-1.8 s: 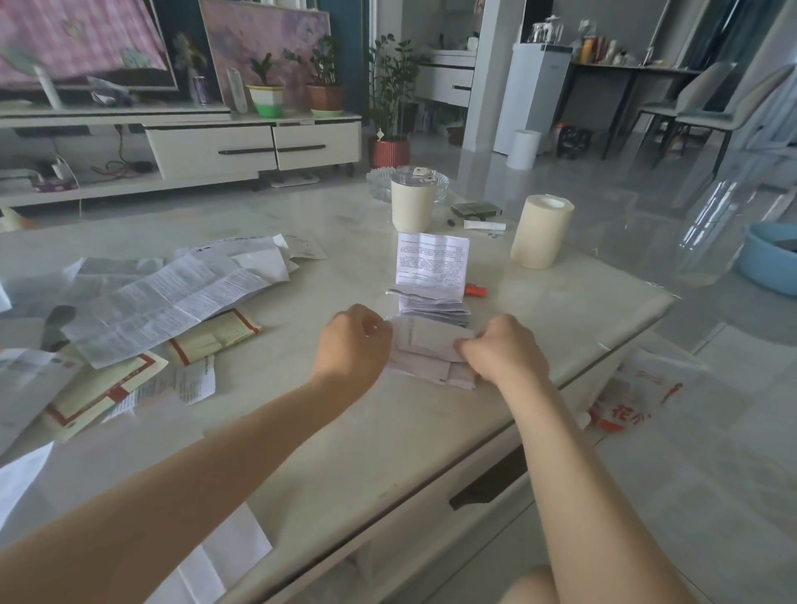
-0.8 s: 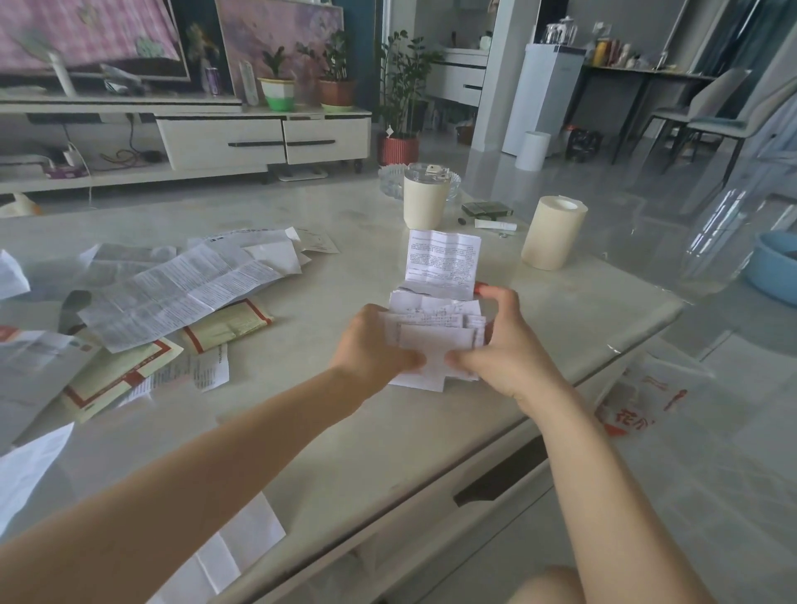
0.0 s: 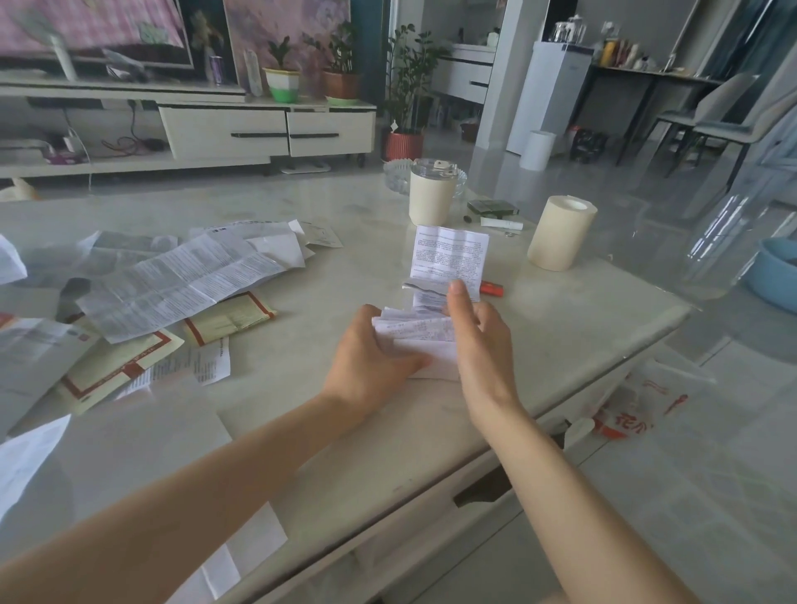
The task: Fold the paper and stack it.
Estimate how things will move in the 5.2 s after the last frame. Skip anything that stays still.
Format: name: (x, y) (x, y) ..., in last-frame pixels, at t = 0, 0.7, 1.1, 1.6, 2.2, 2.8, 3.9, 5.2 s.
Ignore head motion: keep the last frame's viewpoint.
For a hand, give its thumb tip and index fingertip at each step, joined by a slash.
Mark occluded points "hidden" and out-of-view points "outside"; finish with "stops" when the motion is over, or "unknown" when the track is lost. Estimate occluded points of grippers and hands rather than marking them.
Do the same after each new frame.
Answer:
stack of folded white leaflets: (421, 341) (427, 331) (441, 327) (433, 331) stops
long white leaflet with blue logo: (178, 284) (178, 284) (178, 284) (178, 284) (216, 244) (61, 331) outside (220, 346)
left hand: (431, 354)/(400, 330) (421, 331)/(419, 309) (420, 313)/(400, 296) (296, 277)/(296, 248) (162, 237)/(167, 271) outside/(16, 314) outside outside
right hand: (451, 280)/(442, 314) (447, 333)/(448, 305) (459, 319)/(476, 300) (450, 240)/(447, 228) (291, 282)/(284, 263) (142, 323)/(140, 306) (76, 368)/(58, 352) (176, 415)/(161, 327)

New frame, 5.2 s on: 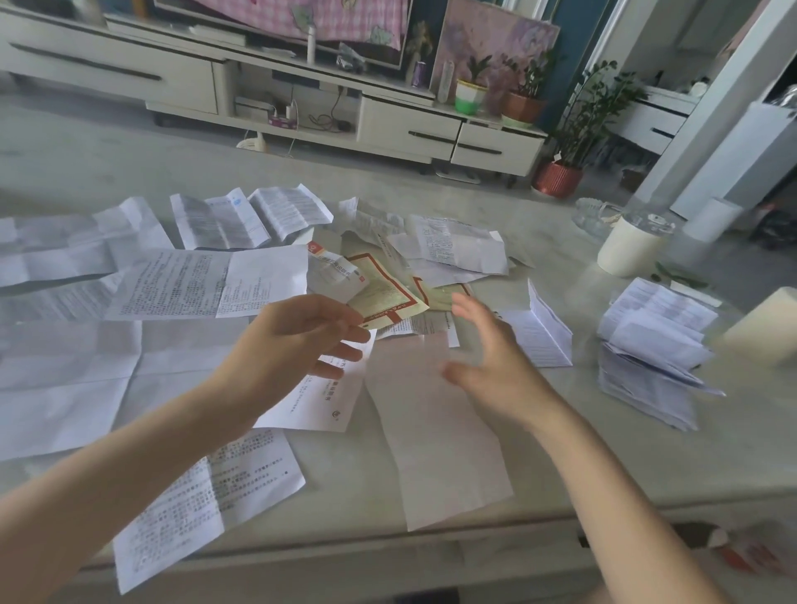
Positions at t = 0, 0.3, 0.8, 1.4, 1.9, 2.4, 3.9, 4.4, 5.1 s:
white leaflet with red stripe: (436, 430) (432, 387) (450, 371) (378, 362) (383, 343) (390, 357) (461, 349) (537, 371) (537, 371)
small white printed leaflet: (426, 328) (426, 328) (426, 328) (426, 328) (426, 328) (426, 328) (426, 328) (426, 328) (446, 284)
left hand: (338, 327)/(361, 327) (358, 316)/(370, 312) (403, 315)/(447, 360) (326, 304)/(363, 306) (375, 332)/(377, 316) (350, 327)/(366, 332) (416, 327)/(425, 315) (410, 303)/(410, 284) (425, 258)/(429, 264)
right hand: (436, 365)/(440, 295) (456, 319)/(467, 313) (465, 276)/(478, 285) (425, 338)/(409, 340) (394, 341)/(386, 323) (424, 366)/(413, 369) (480, 343)/(469, 333) (545, 355)/(538, 363) (532, 280)/(524, 282)

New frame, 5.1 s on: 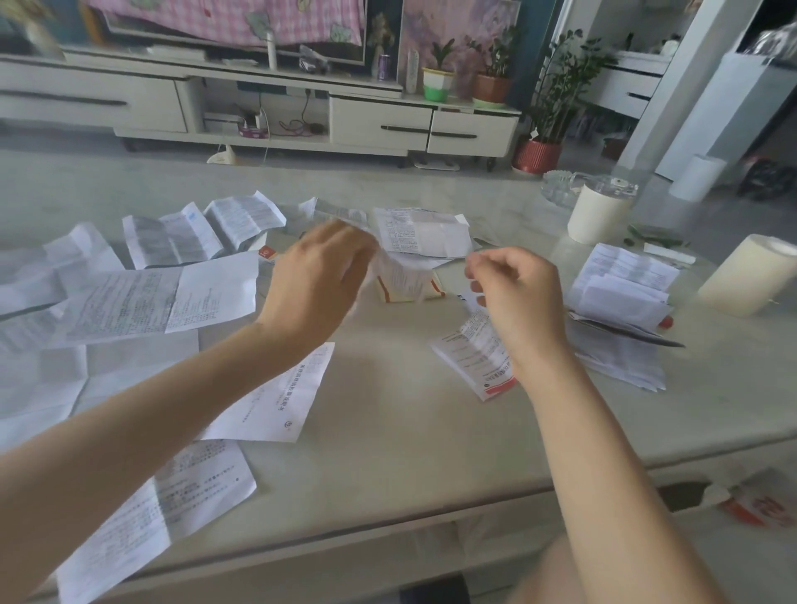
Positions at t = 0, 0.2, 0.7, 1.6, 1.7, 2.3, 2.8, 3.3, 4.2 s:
small white printed leaflet: (392, 271) (357, 250) (289, 346) (310, 347) (314, 349) (316, 347) (310, 361) (491, 321) hidden
left hand: (361, 247)/(368, 253) (315, 222)/(315, 209) (247, 295)/(271, 292) (307, 344)/(317, 341) (306, 347)/(319, 346) (275, 319)/(293, 323) (304, 353)/(316, 354) (305, 376)/(320, 375) (271, 343)/(297, 341)
right hand: (473, 257)/(463, 260) (431, 227)/(443, 227) (318, 336)/(318, 317) (329, 334)/(345, 346) (329, 337)/(353, 351) (360, 326)/(336, 341) (334, 360)/(313, 346) (513, 338)/(510, 328) (350, 307)/(340, 297)

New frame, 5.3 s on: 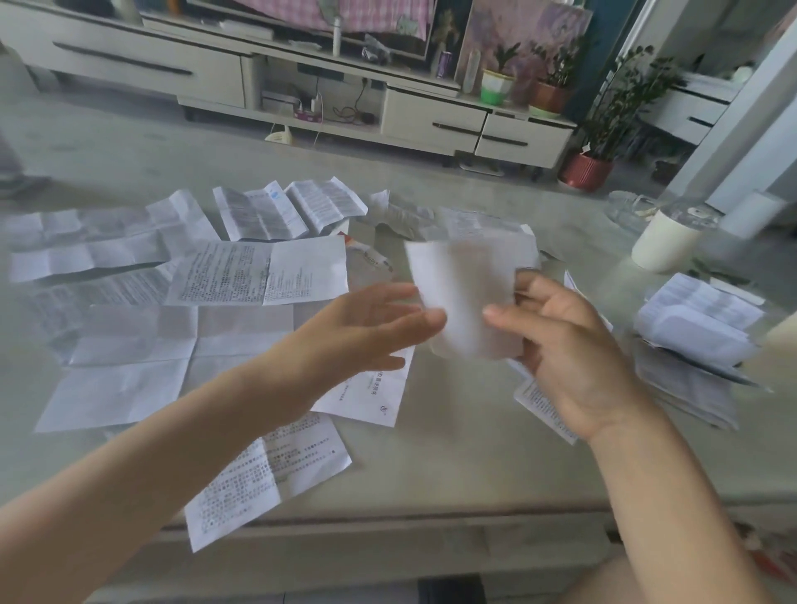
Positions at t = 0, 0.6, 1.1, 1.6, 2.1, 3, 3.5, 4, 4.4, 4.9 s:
yellow sachet with red border: (471, 299) (427, 348) (409, 324) (389, 321) (368, 305) (381, 333) (395, 324) (385, 329) (408, 319) (575, 326)
left hand: (446, 322)/(438, 294) (437, 319)/(438, 330) (389, 316)/(407, 313) (344, 289)/(376, 303) (367, 306)/(374, 302) (363, 311)/(375, 315) (349, 306)/(363, 301) (371, 302)/(381, 308) (384, 314)/(386, 322) (421, 342)/(433, 349)
right hand: (476, 310)/(473, 281) (462, 312)/(443, 281) (417, 319)/(398, 316) (418, 326)/(414, 311) (378, 315)/(373, 314) (398, 321)/(388, 322) (416, 331)/(391, 323) (406, 322)/(408, 332) (433, 316)/(431, 322) (605, 335)/(612, 332)

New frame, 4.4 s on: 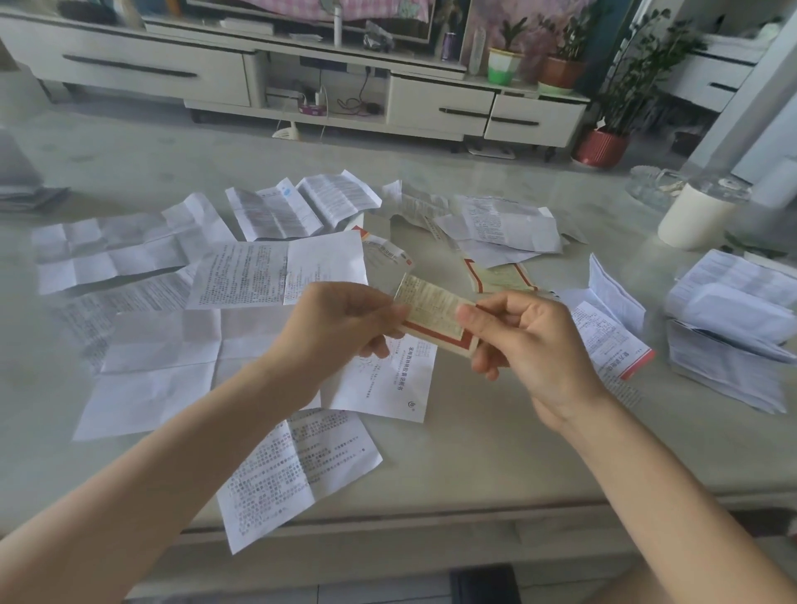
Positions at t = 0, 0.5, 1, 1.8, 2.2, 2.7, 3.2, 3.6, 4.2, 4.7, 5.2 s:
yellow sachet with red border: (437, 314) (616, 312) (595, 404) (555, 373) stops
folded yellow sachet with red border: (501, 278) (501, 278) (501, 278) (487, 269) (440, 270) (370, 297) (378, 291) (370, 309) (371, 297) (374, 298) (416, 315)
left hand: (406, 308)/(409, 317) (447, 336)/(460, 342) (436, 356)/(463, 360) (410, 311)/(432, 314) (377, 268)/(366, 244) (367, 277)/(371, 286) (357, 275)/(378, 296) (332, 269)/(361, 282) (363, 288)/(366, 282) (351, 279)/(365, 278) (404, 299)/(407, 291)
right hand: (457, 308)/(455, 314) (640, 319)/(648, 316) (609, 385)/(622, 381) (486, 296)/(488, 317) (467, 245)/(457, 234) (368, 282)/(365, 270) (394, 284)/(381, 276) (416, 307)/(396, 309) (385, 308)/(389, 290) (399, 269)/(394, 280) (447, 332)/(450, 334)

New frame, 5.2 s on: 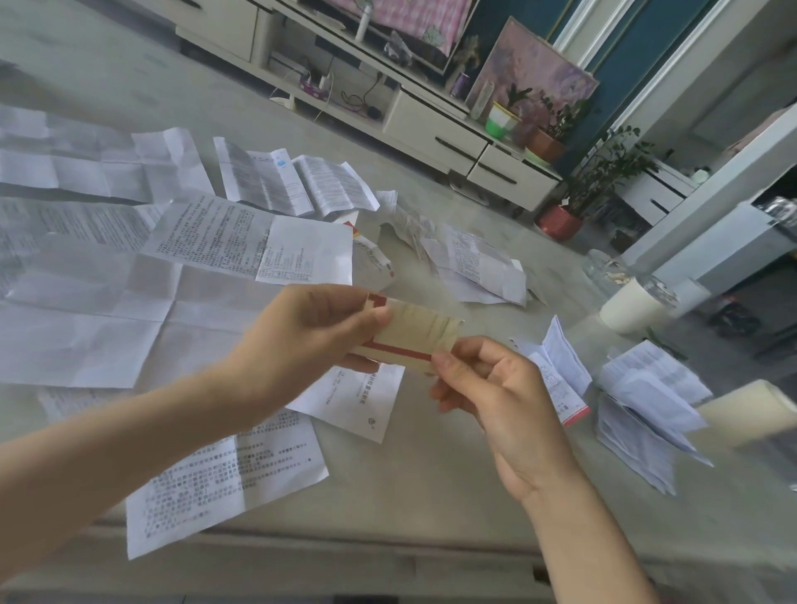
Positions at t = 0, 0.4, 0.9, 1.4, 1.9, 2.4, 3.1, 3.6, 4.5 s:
folded yellow sachet with red border: (408, 334) (602, 405) hidden hidden hidden hidden hidden hidden hidden
white leaflet with black text and centre crease: (249, 242) (249, 242) (249, 242) (249, 242) (282, 213) (380, 285) (349, 333) (392, 290) (358, 317)
left hand: (404, 315)/(406, 307) (423, 365)/(446, 371) (426, 399)/(445, 393) (297, 299)/(334, 287) (304, 274)/(298, 211) (337, 230)/(365, 247) (334, 286)/(339, 286) (368, 283)/(379, 299) (349, 297)/(360, 302)
right hand: (430, 358)/(433, 361) (611, 437)/(609, 419) (552, 443)/(564, 454) (397, 296)/(385, 300) (377, 220)/(354, 220) (404, 265)/(384, 255) (423, 309)/(388, 288) (412, 284)/(407, 281) (388, 289)/(377, 280)

